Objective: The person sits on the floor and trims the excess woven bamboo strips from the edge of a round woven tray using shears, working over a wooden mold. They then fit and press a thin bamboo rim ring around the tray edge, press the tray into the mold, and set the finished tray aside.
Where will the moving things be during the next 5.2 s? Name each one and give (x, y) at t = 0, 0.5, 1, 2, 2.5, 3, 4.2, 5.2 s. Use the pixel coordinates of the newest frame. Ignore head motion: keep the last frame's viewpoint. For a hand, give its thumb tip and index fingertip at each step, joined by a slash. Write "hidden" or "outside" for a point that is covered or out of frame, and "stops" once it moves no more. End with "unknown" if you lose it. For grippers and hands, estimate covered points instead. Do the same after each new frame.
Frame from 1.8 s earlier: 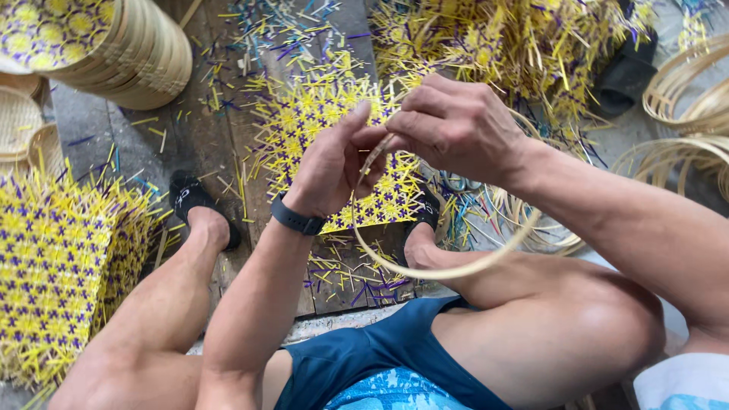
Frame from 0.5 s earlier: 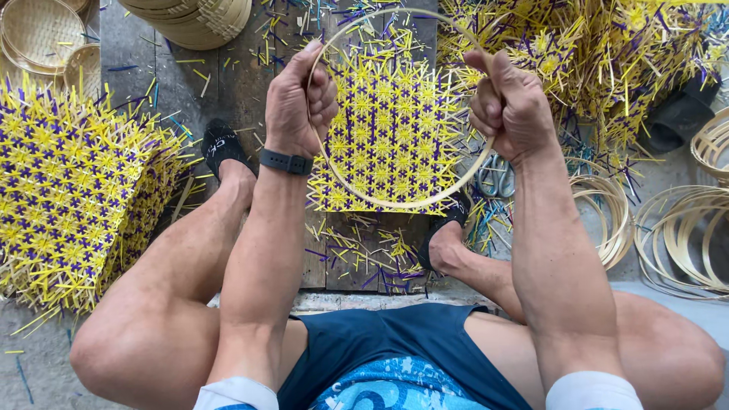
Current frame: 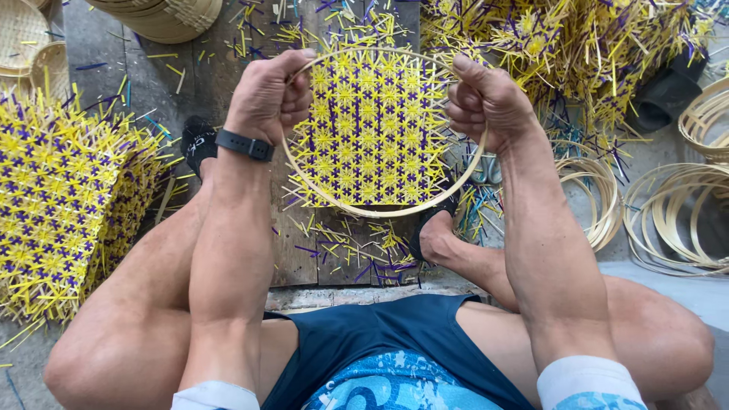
thin bamboo rim ring: (383, 131) (369, 117) (366, 140) (367, 144) (368, 140) (373, 140) (370, 147) (370, 148)
left hand: (307, 52)/(292, 80) (303, 110)/(299, 103) (312, 146)/(306, 135) (317, 146)/(312, 137) (316, 145)/(311, 138) (367, 92)/(366, 93) (365, 89)/(356, 100) (326, 103)/(322, 124)
right hand: (466, 54)/(480, 101) (433, 106)/(435, 103) (421, 139)/(423, 129) (422, 142)/(425, 135) (424, 138)/(428, 132) (344, 205)/(345, 159) (392, 97)/(398, 107) (332, 93)/(357, 97)

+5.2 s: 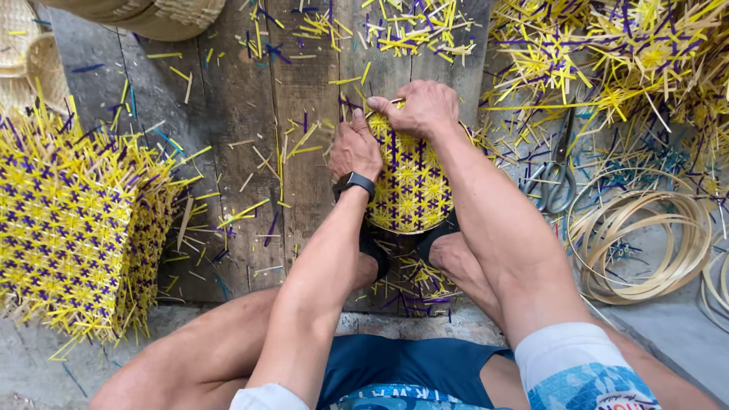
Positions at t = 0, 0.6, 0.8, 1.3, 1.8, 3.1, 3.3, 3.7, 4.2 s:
thin bamboo rim ring: (408, 166) (405, 159) (427, 131) (394, 157) (396, 164) (405, 165) stops
yellow and purple woven bamboo tray mat: (408, 166) (405, 158) (427, 130) (394, 156) (396, 163) (405, 165) stops
round wooden mold: hidden hidden hidden (394, 150) (396, 160) (405, 163) (405, 163) (401, 163) (407, 162)
large metal shears: (557, 166) (557, 166) (557, 166) (557, 166) (546, 176) (491, 185) (530, 180) (462, 182) (493, 172)
left hand: (358, 111)/(352, 128) (385, 131)/(365, 121) (407, 117)/(376, 103) (366, 208)/(373, 196) (433, 195)/(408, 143) (436, 198)/(403, 150) (434, 189)/(382, 143) (423, 194)/(406, 148) (418, 194)/(404, 139)
right hand: (365, 104)/(396, 99) (615, 86)/(634, 93) outside (522, 194)/(545, 184) (524, 206)/(536, 191) (474, 206)/(483, 213) (501, 203)/(508, 205) (441, 200)/(446, 212) (496, 194)/(525, 175)

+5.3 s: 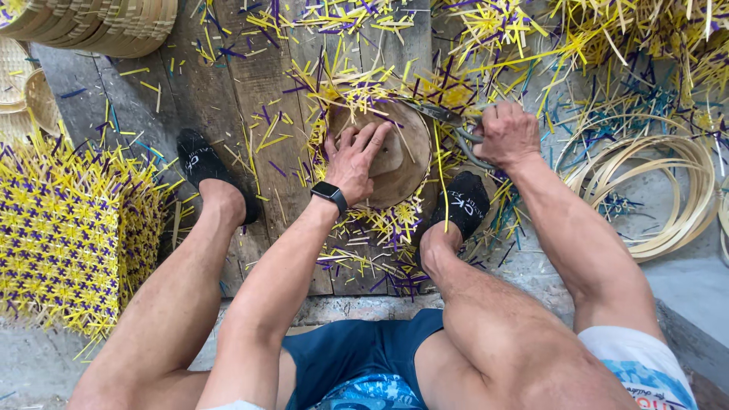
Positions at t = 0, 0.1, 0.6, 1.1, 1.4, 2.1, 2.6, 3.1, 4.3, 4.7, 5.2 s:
large metal shears: (458, 125) (457, 120) (455, 118) (455, 104) (459, 115) (449, 117) (433, 110) (444, 117) (435, 118) stops
left hand: (365, 182)/(387, 124) (367, 183)/(393, 126) (412, 171)/(362, 118) (400, 193)/(383, 122) (393, 199)/(390, 127) (407, 169)/(343, 141) (398, 182)/(356, 134) (392, 194)/(372, 131) (402, 194)/(398, 148) (386, 205)/(396, 159) (402, 184)/(379, 130)
right hand: (474, 131)/(487, 120) (467, 141)/(489, 113) (460, 134)/(486, 111) (479, 108)/(483, 104) (480, 134)/(483, 118) (497, 131)/(497, 115) (470, 121)/(478, 115) (470, 125)/(482, 117) (468, 116)/(470, 111) (472, 115)/(476, 113) (471, 123)/(476, 112)

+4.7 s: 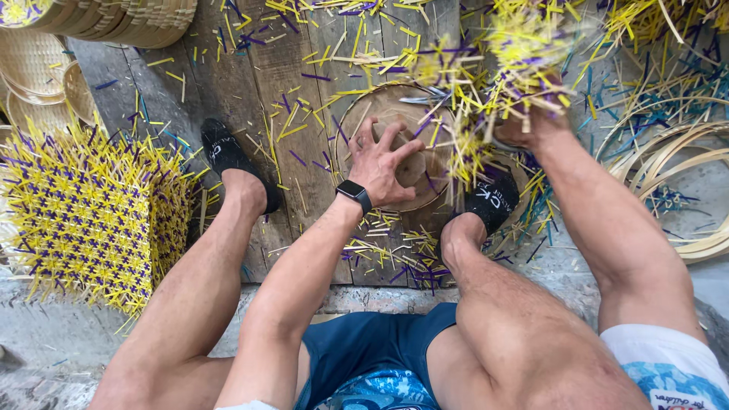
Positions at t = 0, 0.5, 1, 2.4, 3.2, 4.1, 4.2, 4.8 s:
thin bamboo rim ring: (396, 145) (400, 148) (401, 151) (397, 160) (394, 164) (404, 142) (402, 138) (402, 134)
yellow and purple woven bamboo tray mat: (396, 145) (400, 148) (401, 151) (397, 160) (394, 164) (404, 142) (402, 138) (402, 134)
round wooden mold: (396, 145) (400, 148) (401, 151) (398, 160) (396, 163) (400, 140) stops
large metal shears: (461, 105) (459, 107) (460, 104) (572, 110) (559, 94) stops
left hand: (409, 196)/(420, 147) (426, 173)/(403, 116) (425, 182)/(421, 125) (414, 117)/(410, 90) (427, 105)/(420, 97) (339, 150)/(345, 148) (359, 177)/(367, 176) (380, 187)/(373, 176)
right hand: (505, 98)/(510, 96) (503, 107)/(510, 95) (498, 91)/(500, 88) (542, 145)/(577, 132) (453, 159)/(460, 158) (470, 160)/(461, 149) (459, 167)/(454, 164) (454, 168)/(451, 159)

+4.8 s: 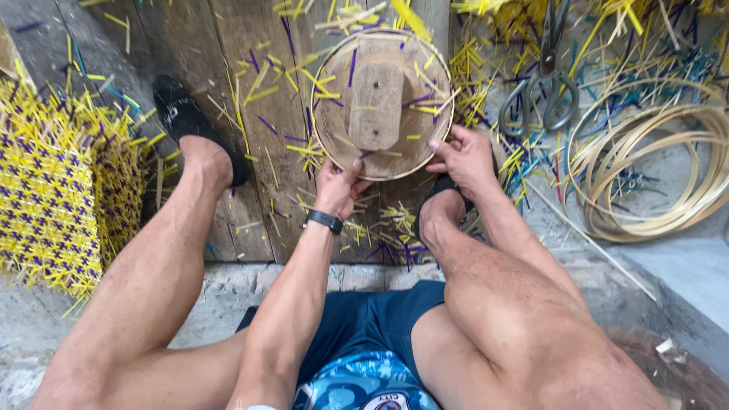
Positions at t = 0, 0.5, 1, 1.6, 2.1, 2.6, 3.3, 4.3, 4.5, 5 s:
thin bamboo rim ring: (382, 105) (386, 47) (424, 46) (363, 47) (322, 68) (366, 82) (371, 127) (384, 144) (385, 138) (383, 146)
yellow and purple woven bamboo tray mat: (382, 105) (383, 43) (421, 42) (363, 47) (322, 68) (366, 82) (371, 127) (384, 144) (385, 138) (383, 146)
round wooden mold: (380, 105) (398, 67) (425, 79) (428, 101) (483, 136) (522, 80) (569, 54) stops
left hand: (357, 161)/(349, 149) (351, 104)/(336, 69) (395, 88)/(385, 44) (317, 35)/(307, 11) (242, 80)/(268, 82) (284, 79)/(264, 67) (294, 110)/(315, 111) (307, 96)/(332, 104) (302, 93)/(326, 91) (317, 75)/(337, 89)
right hand: (434, 143)/(432, 133) (427, 108)/(433, 74) (415, 85)/(392, 84) (463, 97)/(427, 87) (508, 126)/(477, 99) (525, 105)/(575, 50) (464, 120)/(439, 105) (456, 113)/(444, 92) (475, 100)/(449, 89) (458, 117)/(445, 100)

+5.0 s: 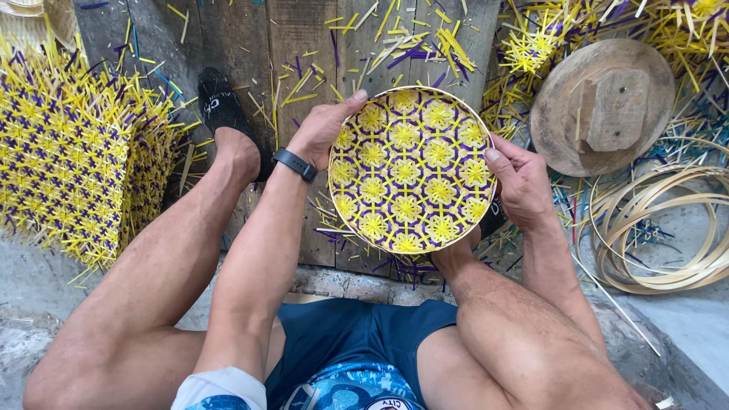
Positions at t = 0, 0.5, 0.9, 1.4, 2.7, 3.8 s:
thin bamboo rim ring: (411, 170) (414, 179) (415, 182) (419, 187) (423, 128) outside
yellow and purple woven bamboo tray mat: (411, 170) (414, 179) (415, 182) (419, 187) (423, 128) outside
round wooden mold: (603, 107) (603, 107) (603, 107) (603, 107) (603, 107) (620, 112)
left hand: (358, 93)/(373, 109) (362, 107)/(368, 106) (363, 112)/(361, 114) (342, 90)/(342, 94) (341, 109)/(349, 105) (448, 115)/(450, 108)
right hand: (488, 153)/(476, 134) (487, 156)/(476, 138) (486, 157)/(476, 139) (490, 157)/(481, 142) (514, 142)/(490, 140) (543, 153)/(595, 129)

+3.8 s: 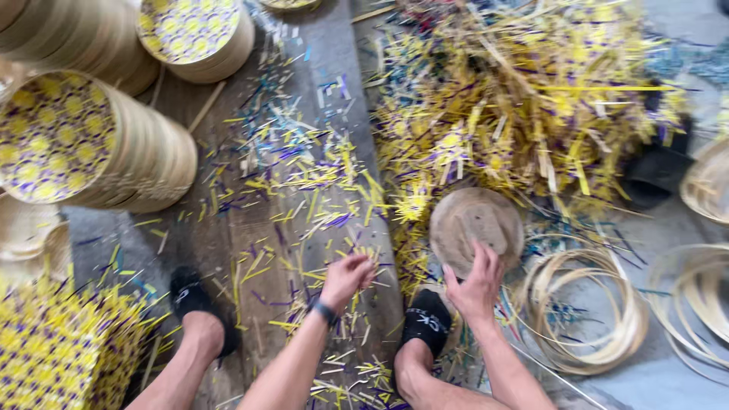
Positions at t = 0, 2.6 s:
round wooden mold: (476, 232) outside
left hand: (371, 260)/(372, 254) outside
right hand: (447, 270)/(470, 246) outside/(503, 384)

